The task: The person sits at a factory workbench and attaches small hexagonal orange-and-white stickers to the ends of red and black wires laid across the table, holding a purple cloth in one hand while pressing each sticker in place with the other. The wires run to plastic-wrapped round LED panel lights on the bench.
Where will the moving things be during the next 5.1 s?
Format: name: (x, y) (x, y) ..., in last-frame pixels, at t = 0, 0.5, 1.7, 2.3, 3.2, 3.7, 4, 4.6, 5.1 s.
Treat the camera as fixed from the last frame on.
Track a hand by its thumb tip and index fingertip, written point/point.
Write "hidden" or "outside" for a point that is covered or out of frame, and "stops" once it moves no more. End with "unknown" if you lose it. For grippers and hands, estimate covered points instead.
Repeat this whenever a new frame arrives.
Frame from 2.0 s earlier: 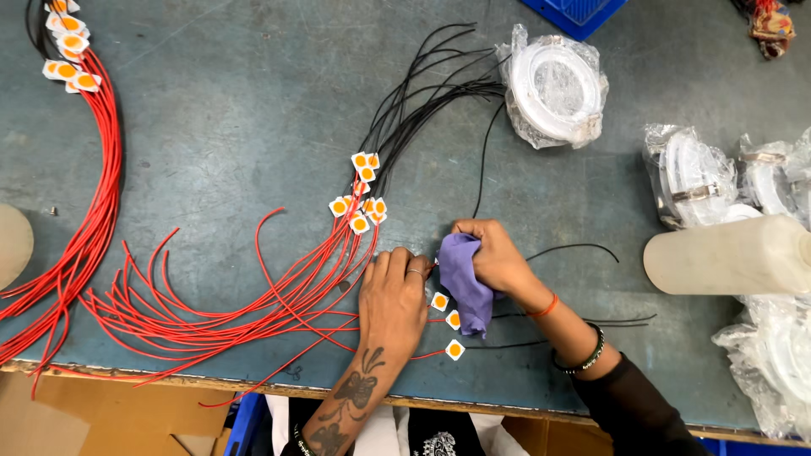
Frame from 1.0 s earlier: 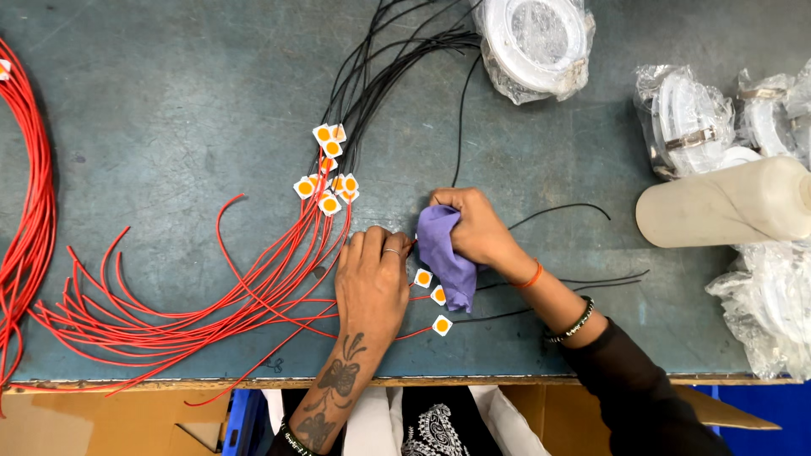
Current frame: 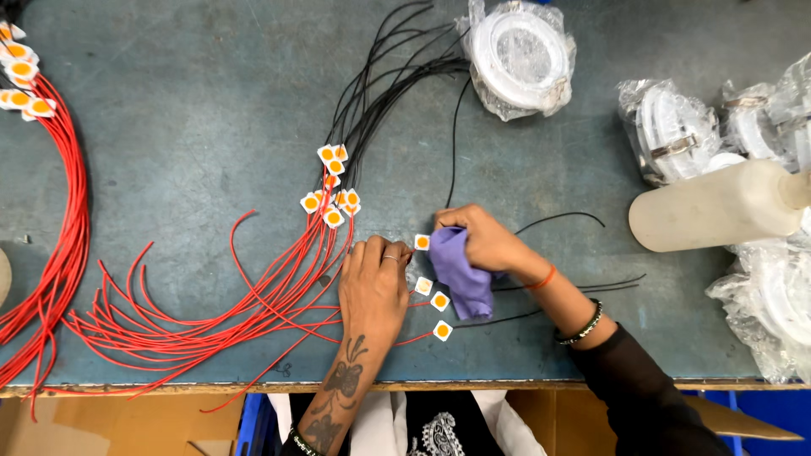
purple cloth: (460, 271) (458, 258) (469, 251) (474, 255) (482, 253) (479, 253) (484, 260) (501, 243) (513, 281)
orange-and-white LED chip with red and black wires: (422, 242) (422, 243) (426, 240) (424, 242) (427, 241) (426, 242) (427, 244) (424, 244) (447, 278)
left hand: (404, 259)/(403, 250) (406, 258)/(403, 247) (414, 262)/(414, 247) (414, 263)/(417, 249) (424, 271)/(425, 247) (424, 272)/(426, 248) (424, 270)/(427, 250) (411, 261)/(414, 248) (420, 277)/(423, 272)
right hand: (456, 251)/(444, 242) (447, 237)/(436, 229) (468, 232)/(451, 225) (449, 233)/(463, 233) (455, 229)/(475, 228) (460, 228)/(469, 228) (462, 237)/(476, 234) (478, 223)/(469, 208) (527, 265)/(495, 236)

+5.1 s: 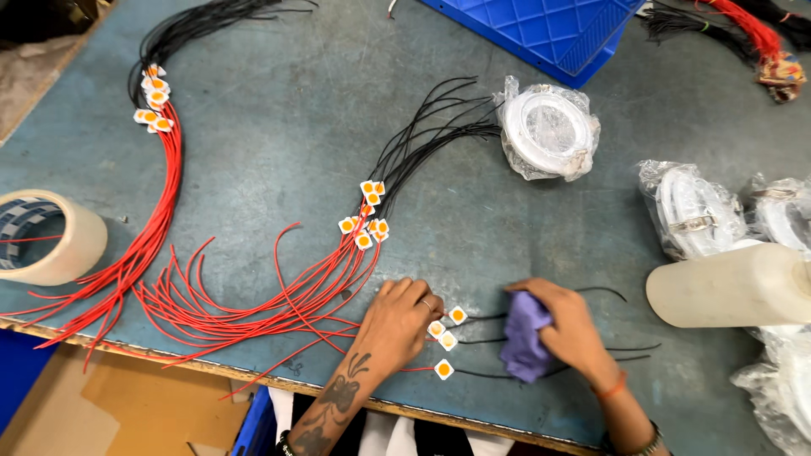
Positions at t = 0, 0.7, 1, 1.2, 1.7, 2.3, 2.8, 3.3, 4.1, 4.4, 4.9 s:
purple cloth: (526, 336) (580, 342) (575, 334) (548, 328) (478, 291) (490, 297) (491, 298) (492, 297) (503, 294) (500, 298) (500, 302)
orange-and-white LED chip with red and black wires: hidden hidden (467, 276) (444, 271) (449, 260) (459, 268) (460, 269) stops
left hand: (434, 315)/(438, 311) (373, 234)/(365, 228) (451, 282)/(446, 275) (432, 272)/(431, 265) (438, 271)/(433, 267) (447, 279)/(444, 273) (445, 282)/(446, 273) (447, 279)/(446, 270) (446, 275)/(445, 269) (443, 281)/(446, 272) (440, 290)/(445, 273)
right hand: (541, 322)/(513, 288) (601, 327)/(580, 293) (580, 318)/(568, 284) (554, 315)/(531, 277) (475, 266)/(456, 251) (474, 272)/(479, 268) (475, 272)/(482, 271) (477, 269)/(483, 269) (486, 269)/(486, 265) (485, 271)/(488, 269) (482, 275)/(499, 271)

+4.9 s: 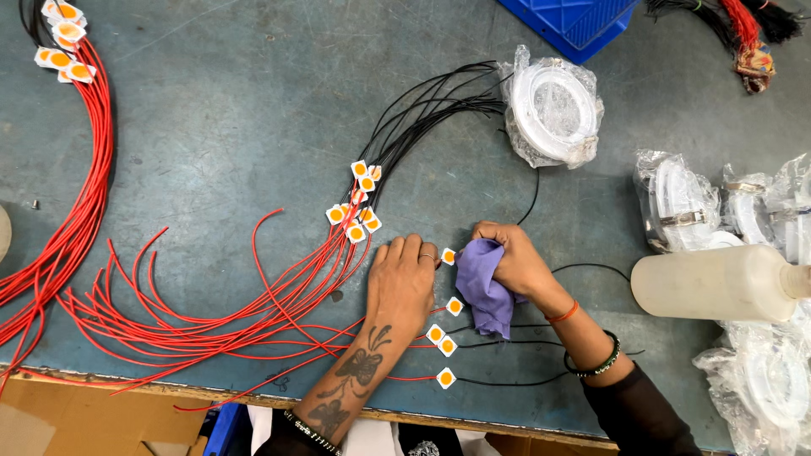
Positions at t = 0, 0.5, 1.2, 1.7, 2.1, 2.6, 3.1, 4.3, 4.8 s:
purple cloth: (483, 286) (488, 278) (476, 280) (468, 277) (501, 298) (564, 336) (557, 322) (575, 311) (549, 313)
orange-and-white LED chip with red and black wires: (449, 256) (449, 255) (445, 254) (439, 247) (426, 265) (418, 302) (424, 280) (437, 296) (437, 296)
orange-and-white LED chip with red and black wires: hidden hidden hidden hidden hidden hidden (350, 213) (365, 221) (381, 231)
left hand: (424, 274)/(430, 257) (425, 267)/(430, 256) (426, 264)/(428, 256) (422, 252)/(421, 247) (407, 268)/(408, 263) (410, 307)/(411, 300) (407, 286)/(410, 278) (373, 248)/(360, 232) (380, 248)/(373, 229)
right hand: (466, 258)/(483, 255) (474, 248)/(478, 249) (465, 249)/(477, 250) (459, 248)/(463, 239) (513, 280)/(494, 262) (571, 309)/(555, 290) (570, 300)/(552, 277) (596, 301)/(576, 267) (559, 293)/(542, 266)

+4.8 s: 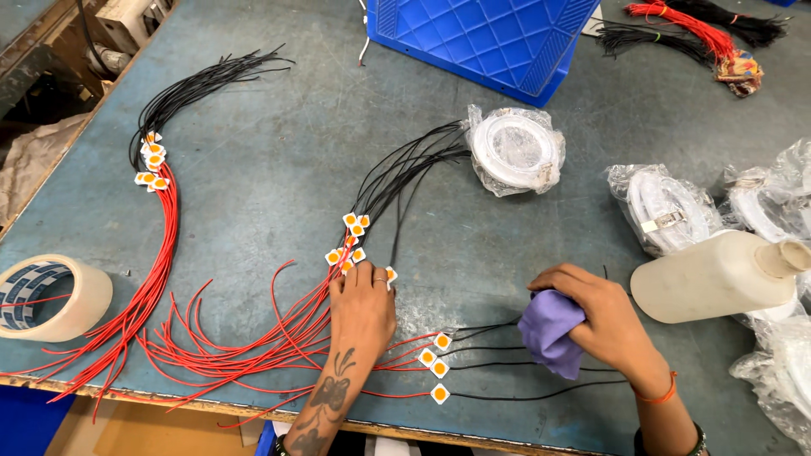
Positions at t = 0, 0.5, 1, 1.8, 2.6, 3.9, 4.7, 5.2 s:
purple cloth: (553, 332) (494, 311) (474, 291) (485, 313) (481, 317) (487, 315) (490, 312) (495, 307)
orange-and-white LED chip with red and black wires: (390, 275) (385, 272) (415, 276) (431, 291) (448, 305) (451, 296) stops
left hand: (393, 291)/(384, 275) (373, 306)/(366, 298) (385, 300)/(384, 284) (415, 308)/(417, 301) (430, 320)/(434, 304) (433, 321)/(435, 303) (430, 321)/(433, 300) (428, 316)/(432, 303)
right hand: (559, 311)/(538, 286) (502, 299)/(471, 272) (470, 273)/(439, 245) (479, 295)/(454, 279) (461, 298)/(471, 291) (464, 297)/(477, 290) (469, 300)/(473, 293) (476, 288)/(471, 287)

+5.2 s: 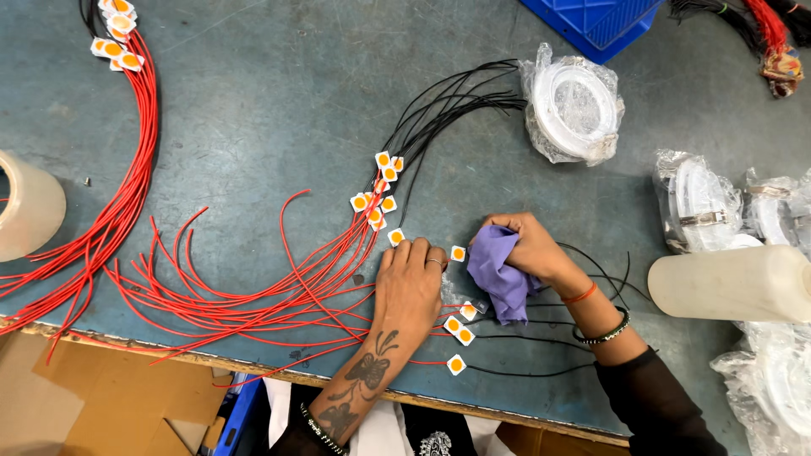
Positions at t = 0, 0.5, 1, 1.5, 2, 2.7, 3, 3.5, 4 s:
right hand: (483, 250)/(477, 248) (483, 255)/(486, 252) (474, 255)/(487, 252) (469, 253)/(485, 252) (468, 256)/(486, 254) (483, 246)/(484, 243) (488, 251)/(476, 246) (470, 252)/(474, 251) (475, 253)/(486, 254)

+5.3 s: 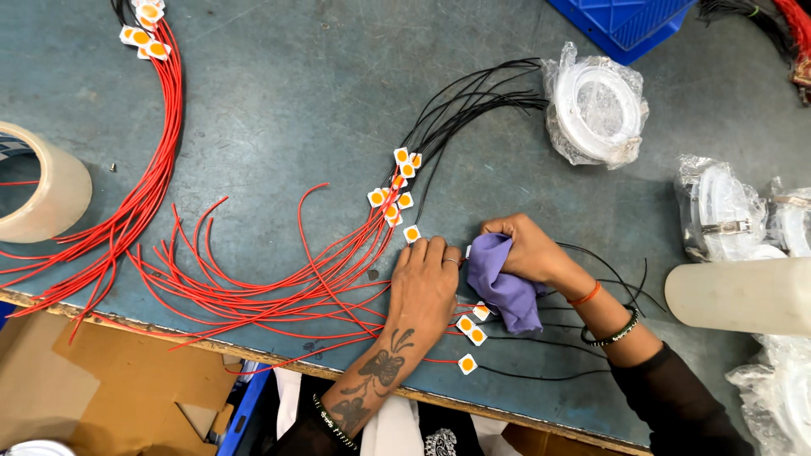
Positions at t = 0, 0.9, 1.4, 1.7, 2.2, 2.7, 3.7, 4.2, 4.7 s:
purple cloth: (503, 280) (562, 291) (570, 317) (560, 316) (586, 336) (572, 305) (488, 265) (497, 263) (505, 257)
orange-and-white LED chip with red and black wires: (469, 252) (474, 254) (474, 254) (474, 254) (474, 254) (488, 293) (494, 298) stops
orange-and-white LED chip with red and black wires: (412, 233) (412, 233) (412, 233) (412, 233) (412, 233) (412, 233) (455, 240) (476, 239) (471, 240)
left hand: (444, 276)/(453, 256) (525, 327)/(509, 283) (537, 358)/(532, 357) (530, 356)/(529, 355) (500, 349)/(497, 342) (451, 300)/(458, 288) (404, 244)/(402, 238) (442, 243)/(438, 238) (457, 252)/(455, 245)
right hand: (483, 262)/(489, 257) (561, 277)/(582, 267) (569, 298)/(600, 297) (597, 303)/(595, 299) (620, 294)/(609, 293) (568, 290)/(569, 278) (464, 228)/(456, 230) (464, 234)/(460, 233) (473, 235)/(477, 235)

